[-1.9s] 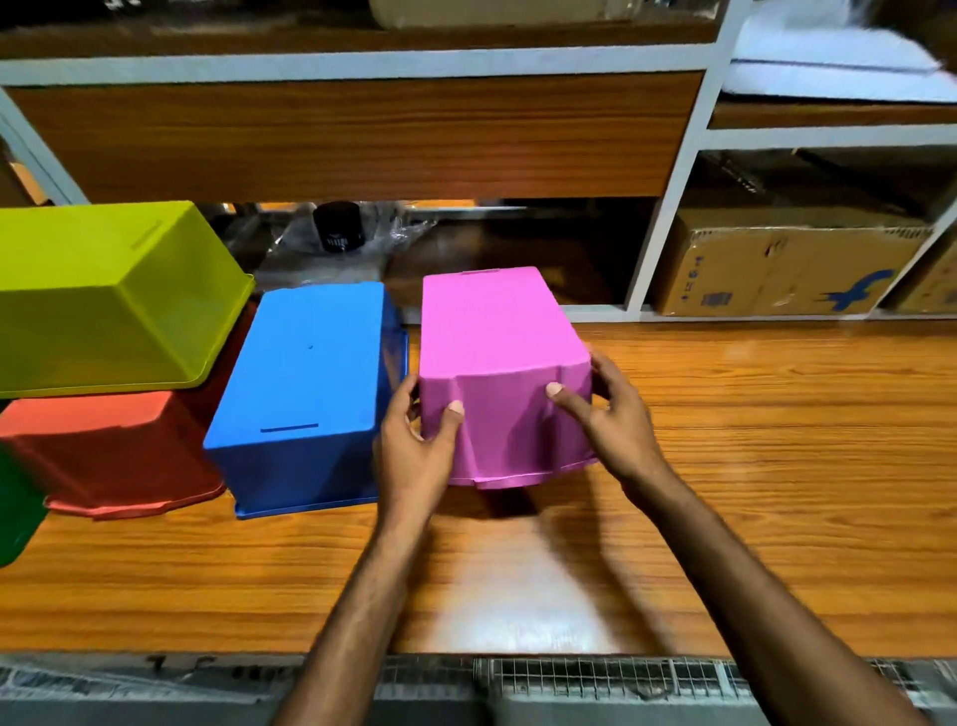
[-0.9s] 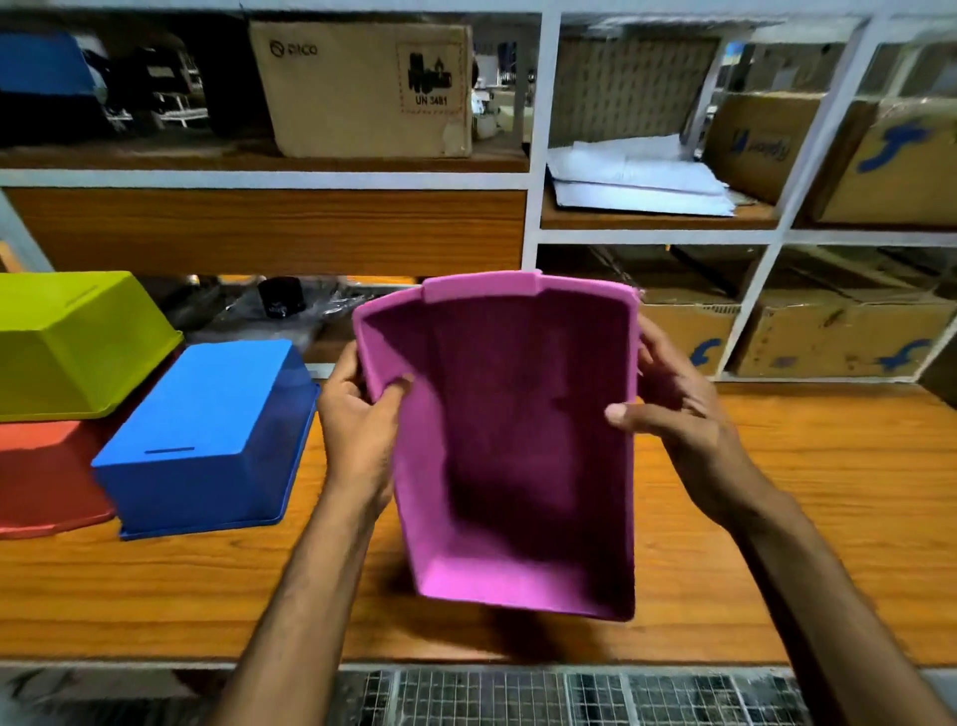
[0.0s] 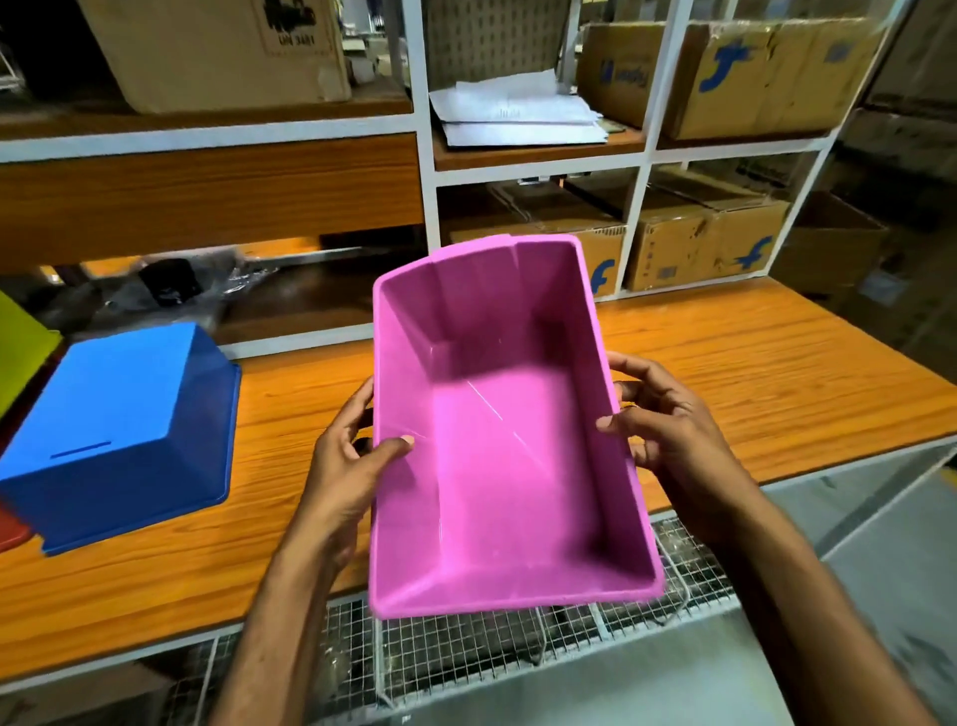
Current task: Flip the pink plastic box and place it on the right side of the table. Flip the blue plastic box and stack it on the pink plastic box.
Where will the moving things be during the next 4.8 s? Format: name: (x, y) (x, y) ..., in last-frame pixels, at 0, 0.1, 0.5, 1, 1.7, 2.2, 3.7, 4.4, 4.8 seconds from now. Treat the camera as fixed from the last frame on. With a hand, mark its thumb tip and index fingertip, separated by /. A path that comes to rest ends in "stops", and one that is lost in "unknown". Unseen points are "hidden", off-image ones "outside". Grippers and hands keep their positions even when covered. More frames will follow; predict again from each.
pink plastic box: (501, 431) (506, 448) (625, 498) (895, 543) (892, 399) (806, 322) (757, 315) (749, 316) (749, 316)
left hand: (413, 445)/(385, 377) (416, 445)/(401, 392) (530, 459)/(533, 429) (880, 498)/(827, 441) (897, 334)/(874, 315) (811, 294)/(813, 283) (798, 270)/(798, 270) (898, 269)/(873, 264) outside
right hand: (603, 434)/(590, 362) (608, 453)/(594, 372) (765, 521)/(756, 433) outside outside (921, 286)/(900, 267) (885, 268)/(881, 260) outside outside

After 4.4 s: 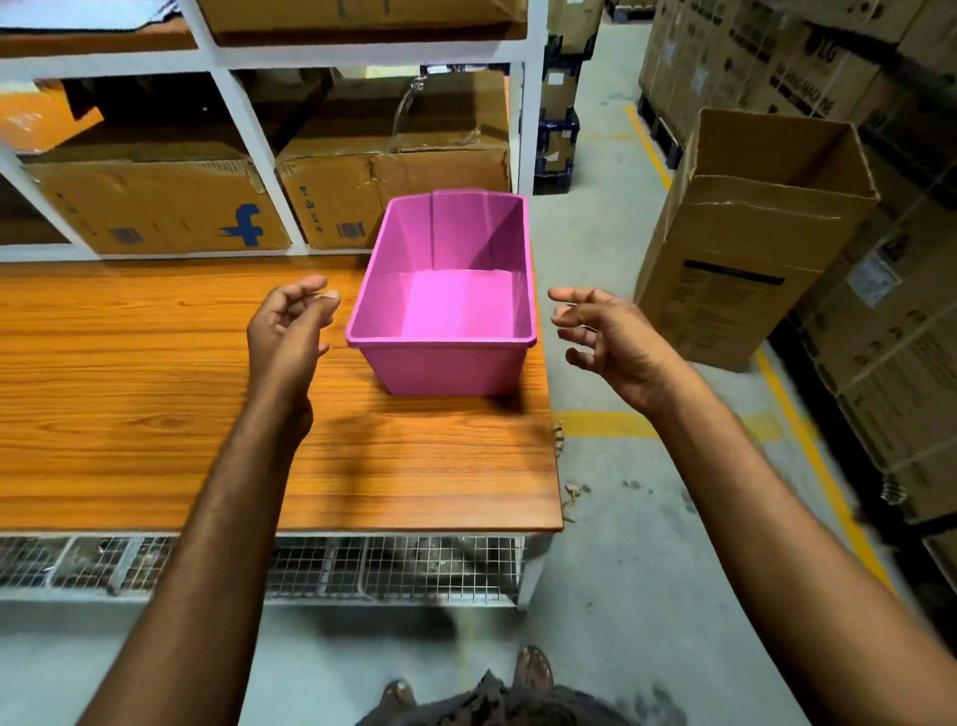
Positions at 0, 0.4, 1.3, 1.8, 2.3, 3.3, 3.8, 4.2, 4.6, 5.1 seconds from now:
left hand: (333, 292)/(326, 276) (277, 451)/(257, 406) outside outside outside outside outside outside outside outside
right hand: (557, 324)/(546, 297) (470, 451)/(466, 407) outside outside outside outside outside outside outside outside

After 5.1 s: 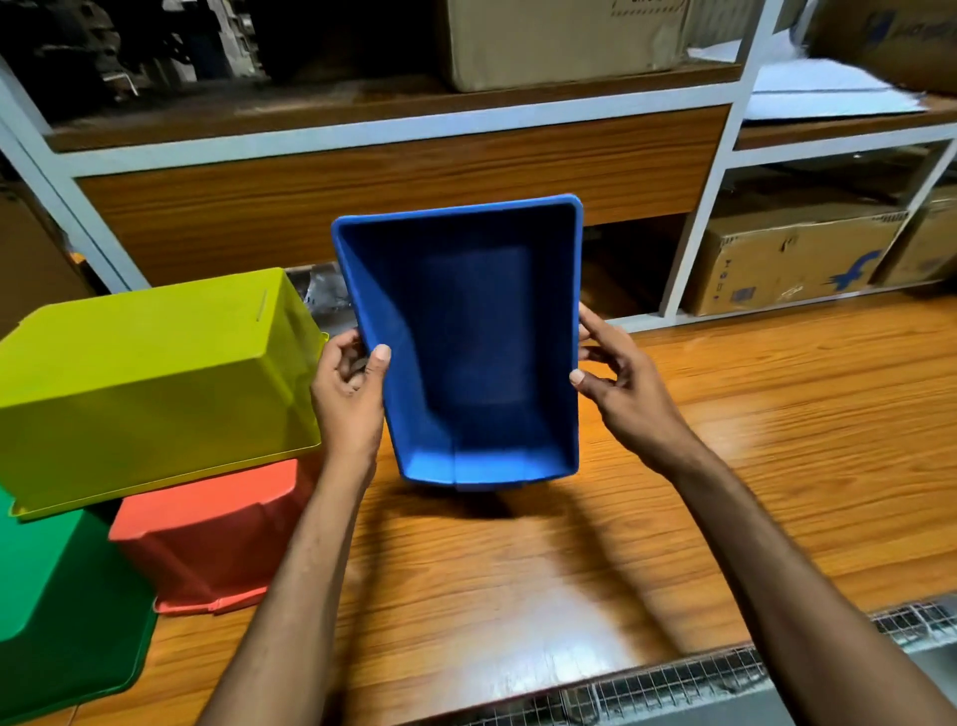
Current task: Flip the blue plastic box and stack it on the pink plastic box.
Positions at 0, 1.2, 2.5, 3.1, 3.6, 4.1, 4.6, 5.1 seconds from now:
blue plastic box: (470, 341) (545, 428) (847, 630) outside outside outside outside outside
left hand: (384, 354)/(369, 336) (470, 441)/(448, 364) (736, 513)/(734, 531) outside outside outside outside outside
right hand: (575, 379)/(573, 302) (647, 427)/(640, 373) outside outside outside outside outside outside

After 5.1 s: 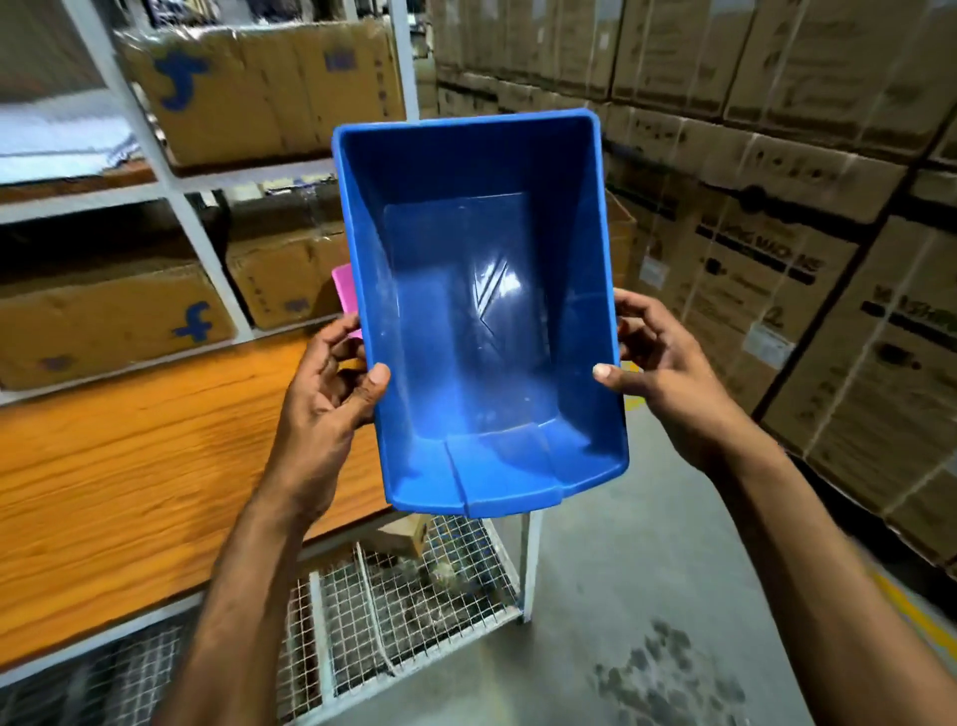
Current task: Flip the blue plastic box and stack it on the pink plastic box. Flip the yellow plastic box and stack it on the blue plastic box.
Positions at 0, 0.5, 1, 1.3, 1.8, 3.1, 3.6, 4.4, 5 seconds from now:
blue plastic box: (481, 311) (392, 176) (396, 230) (400, 256) (406, 284) (404, 279) hidden hidden hidden
left hand: (386, 372)/(369, 319) (321, 226)/(301, 189) (324, 234)/(328, 223) (335, 261)/(337, 256) (345, 283)/(341, 288) (343, 506)/(297, 473) outside outside unknown
right hand: (598, 379)/(599, 300) (489, 231)/(483, 171) (460, 234)/(447, 211) (458, 254)/(441, 238) (458, 277)/(455, 274) (391, 487)/(370, 449) outside outside outside

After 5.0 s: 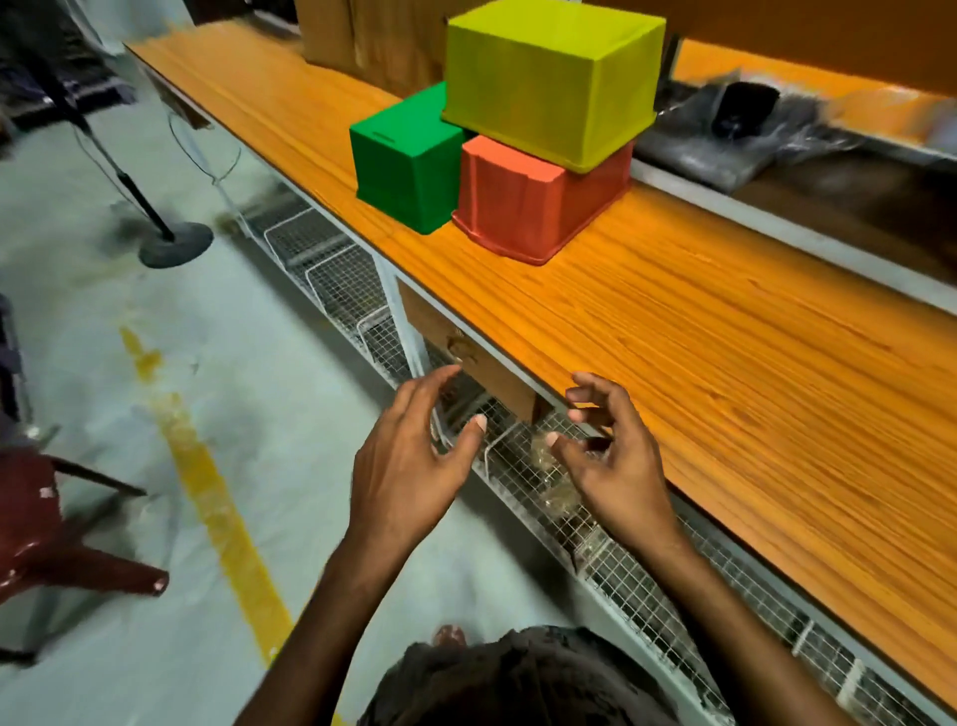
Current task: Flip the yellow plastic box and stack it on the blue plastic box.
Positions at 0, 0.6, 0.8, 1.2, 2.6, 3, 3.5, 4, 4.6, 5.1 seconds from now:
yellow plastic box: (550, 81) (550, 81) (550, 81) (554, 104) (542, 47) (526, 31) (506, 22) outside (585, 1) (569, 6)
left hand: (483, 416)/(459, 364) (458, 157)/(452, 129) (481, 108)/(476, 79) (519, 71)/(501, 55) (439, 9)/outside outside outside outside outside outside
right hand: (552, 436)/(577, 374) (526, 162)/(553, 125) (552, 68)/(582, 32) outside outside outside outside outside outside outside

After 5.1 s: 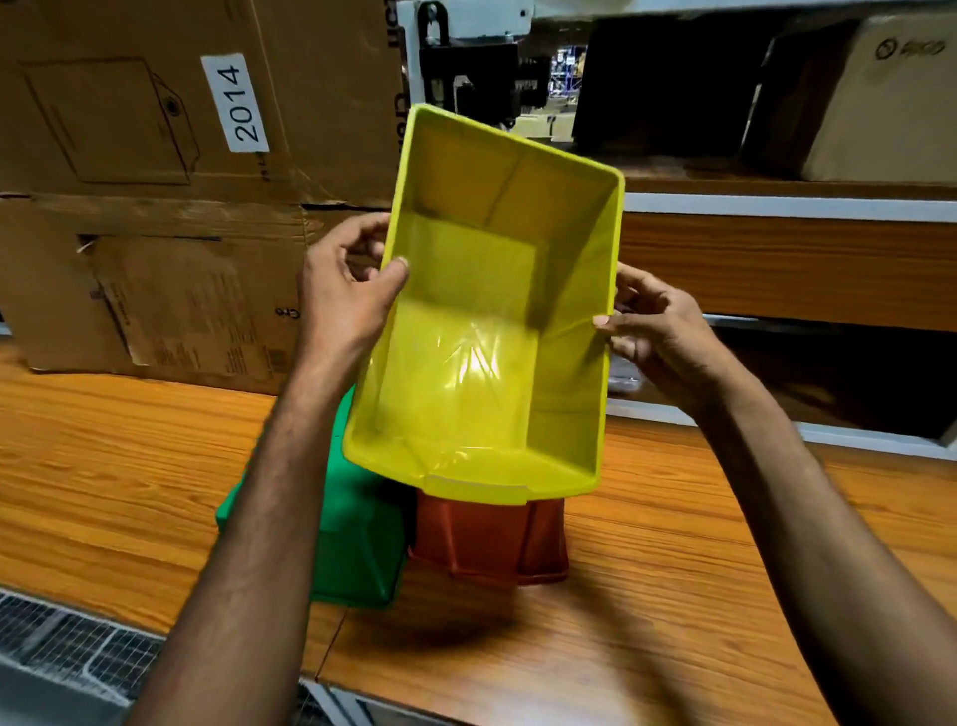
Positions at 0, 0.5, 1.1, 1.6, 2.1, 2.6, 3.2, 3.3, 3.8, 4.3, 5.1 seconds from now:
yellow plastic box: (490, 307) (596, 370) (814, 696) outside hidden hidden hidden hidden hidden hidden outside
left hand: (403, 266)/(398, 221) (488, 372)/(476, 305) (650, 631)/(654, 526) outside unknown
right hand: (597, 329)/(594, 266) (710, 378)/(706, 271) outside unknown

